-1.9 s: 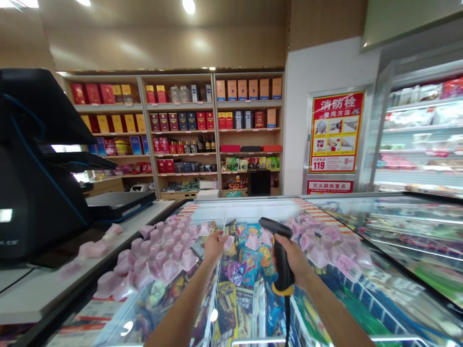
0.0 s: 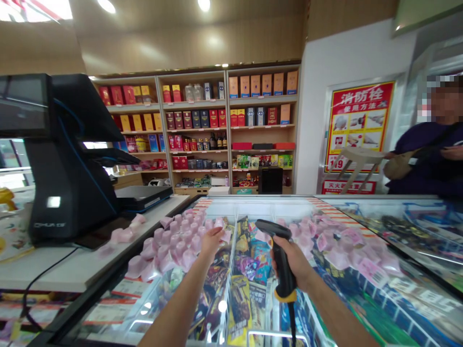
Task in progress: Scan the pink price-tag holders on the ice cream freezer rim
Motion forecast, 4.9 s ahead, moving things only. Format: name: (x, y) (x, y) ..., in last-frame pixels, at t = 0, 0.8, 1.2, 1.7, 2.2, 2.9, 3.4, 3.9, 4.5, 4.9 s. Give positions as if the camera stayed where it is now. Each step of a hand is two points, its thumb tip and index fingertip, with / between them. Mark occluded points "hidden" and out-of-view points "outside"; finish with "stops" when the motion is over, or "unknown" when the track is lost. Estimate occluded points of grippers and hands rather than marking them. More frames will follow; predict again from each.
black and yellow barcode scanner: (280, 253) (283, 253) (262, 262) (267, 260) (285, 251) (281, 255) (265, 264) (269, 263) (286, 250) (287, 251)
pink jelly cup: (226, 235) (258, 233) hidden hidden hidden hidden hidden hidden hidden hidden
pink jelly cup: hidden hidden (200, 235) (218, 228) (232, 240) hidden hidden hidden hidden hidden
pink jelly cup: hidden hidden hidden hidden hidden hidden (206, 234) (222, 230) (245, 243) (259, 232)
left hand: (222, 228)/(224, 228) (225, 235)/(225, 225) (198, 240)/(200, 237) (212, 223)/(215, 223) (229, 230)/(228, 229) (232, 241)/(231, 229) (204, 233)/(207, 232) (216, 231)/(217, 226) (243, 242)/(243, 234) (258, 241)/(259, 232)
right hand: (275, 238)/(273, 256) (277, 238)/(275, 251) (256, 245)/(255, 266) (262, 246)/(260, 266) (278, 235)/(277, 250) (274, 239)/(275, 257) (258, 248)/(259, 267) (263, 246)/(261, 262) (282, 235)/(279, 244) (281, 234)/(280, 246)

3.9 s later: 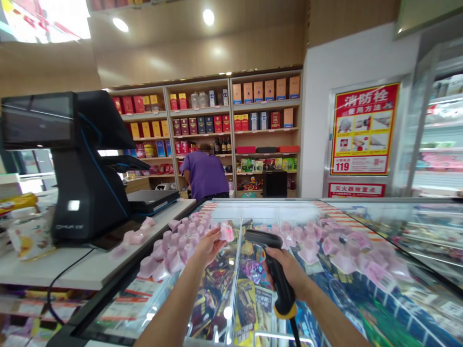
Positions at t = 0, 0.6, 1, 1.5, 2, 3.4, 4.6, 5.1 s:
black and yellow barcode scanner: (273, 264) (290, 252) (291, 252) (274, 262) (273, 266) (286, 256) (280, 256) (284, 255)
pink jelly cup: (227, 232) (250, 245) (264, 235) hidden hidden hidden hidden hidden
pink jelly cup: hidden hidden hidden (214, 226) (225, 231) hidden hidden hidden
pink jelly cup: hidden hidden hidden hidden hidden hidden (230, 241) (260, 234)
left hand: (222, 233)/(223, 228) (248, 244)/(248, 236) (263, 244)/(264, 235) (219, 240)/(220, 232) (219, 228)/(222, 227) (233, 223)/(231, 217) (229, 233)/(230, 233) (260, 241)/(260, 233)
right hand: (267, 248)/(266, 263) (286, 237)/(283, 246) (285, 236)/(284, 248) (268, 247)/(268, 263) (267, 248)/(265, 269) (280, 241)/(280, 256) (275, 242)/(274, 259) (280, 241)/(277, 255)

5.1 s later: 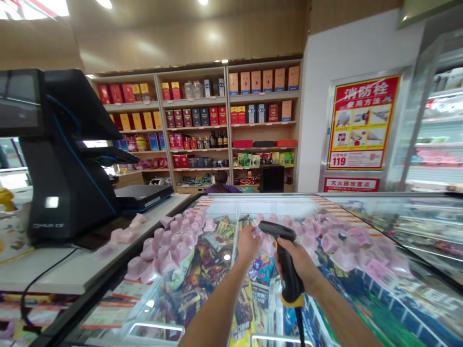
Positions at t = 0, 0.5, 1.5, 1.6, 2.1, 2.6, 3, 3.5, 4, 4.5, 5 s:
black and yellow barcode scanner: (284, 254) (279, 259) (285, 255) (285, 256) (281, 258) (257, 265) (257, 272) (273, 259) (279, 252) (226, 254) outside
pink jelly cup: (210, 226) (217, 229) (231, 235) (239, 231) hidden hidden hidden hidden hidden hidden hidden
pink jelly cup: hidden hidden hidden hidden hidden (192, 239) (209, 231) (225, 240) (253, 228) hidden hidden
left hand: (257, 238)/(258, 230) (218, 224)/(215, 219) (232, 238)/(232, 232) (240, 235)/(240, 230) (232, 230)/(235, 225) (191, 239)/(194, 237) (206, 228)/(209, 229) (224, 235)/(223, 231) (253, 233)/(252, 224) (220, 242)/(234, 243) outside/(16, 270)
right hand: (279, 239)/(276, 254) (273, 241)/(272, 259) (279, 239)/(277, 255) (279, 239)/(277, 254) (274, 242)/(273, 260) (251, 246)/(250, 267) (250, 254)/(249, 276) (266, 243)/(265, 262) (274, 237)/(271, 255) (226, 243)/(222, 242) (198, 245)/(197, 235)

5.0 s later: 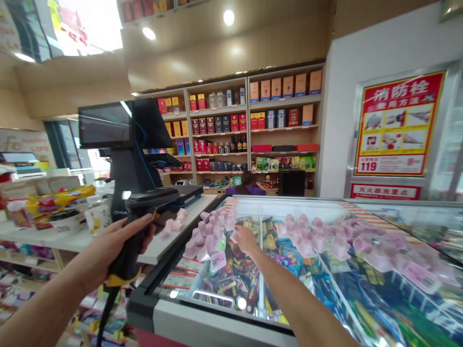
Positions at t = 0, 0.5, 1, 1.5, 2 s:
black and yellow barcode scanner: (137, 229) (244, 269) (207, 272) (193, 277) (226, 267)
pink jelly cup: (235, 236) (286, 229) (283, 234) hidden hidden
pink jelly cup: hidden hidden hidden (222, 258) (272, 229)
left hand: (156, 219)/(156, 229) (252, 263)/(251, 276) (219, 265)/(215, 278) (202, 269)/(202, 278) (235, 263)/(233, 279)
right hand: (237, 235)/(234, 227) (292, 226)/(289, 225) (288, 240)/(281, 233) (226, 259)/(219, 252) (279, 231)/(279, 233)

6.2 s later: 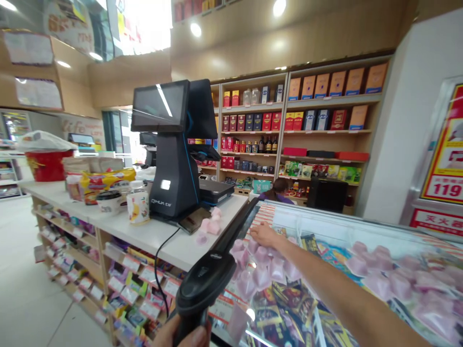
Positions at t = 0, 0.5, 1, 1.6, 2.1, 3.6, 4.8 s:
black and yellow barcode scanner: hidden hidden outside outside outside (415, 334) (321, 302)
pink jelly cup: hidden hidden hidden (395, 266) (410, 263) (396, 256) (417, 265)
right hand: (253, 233)/(251, 236) (238, 257)/(239, 256) (257, 285)/(251, 275) (400, 258)/(399, 255) (418, 256)/(415, 256) (406, 252)/(406, 251) (421, 266)/(407, 256)

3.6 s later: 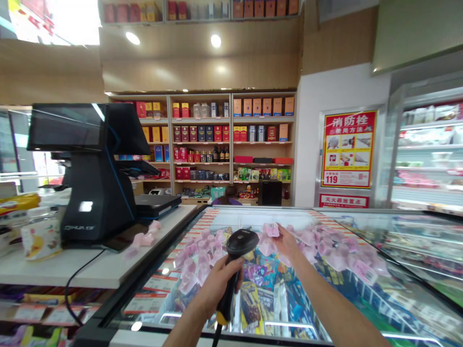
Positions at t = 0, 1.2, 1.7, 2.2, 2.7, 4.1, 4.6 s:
black and yellow barcode scanner: (235, 264) (202, 267) (187, 273) (208, 271) (214, 264) (215, 273) (195, 266)
pink jelly cup: (272, 229) (283, 232) hidden hidden hidden hidden hidden
pink jelly cup: hidden hidden (219, 255) (254, 235) (268, 230) hidden hidden
pink jelly cup: hidden hidden hidden hidden hidden (253, 236) (287, 224)
left hand: (244, 258)/(242, 272) (211, 258)/(212, 267) (196, 265)/(195, 275) (217, 262)/(216, 276) (223, 258)/(222, 274) (224, 267)/(223, 281) (204, 255)/(204, 265)
right hand: (276, 225)/(277, 225) (284, 231)/(280, 228) (218, 259)/(218, 251) (259, 233)/(258, 234) (271, 226)/(270, 224) (259, 232)/(257, 235) (288, 221)/(287, 217)

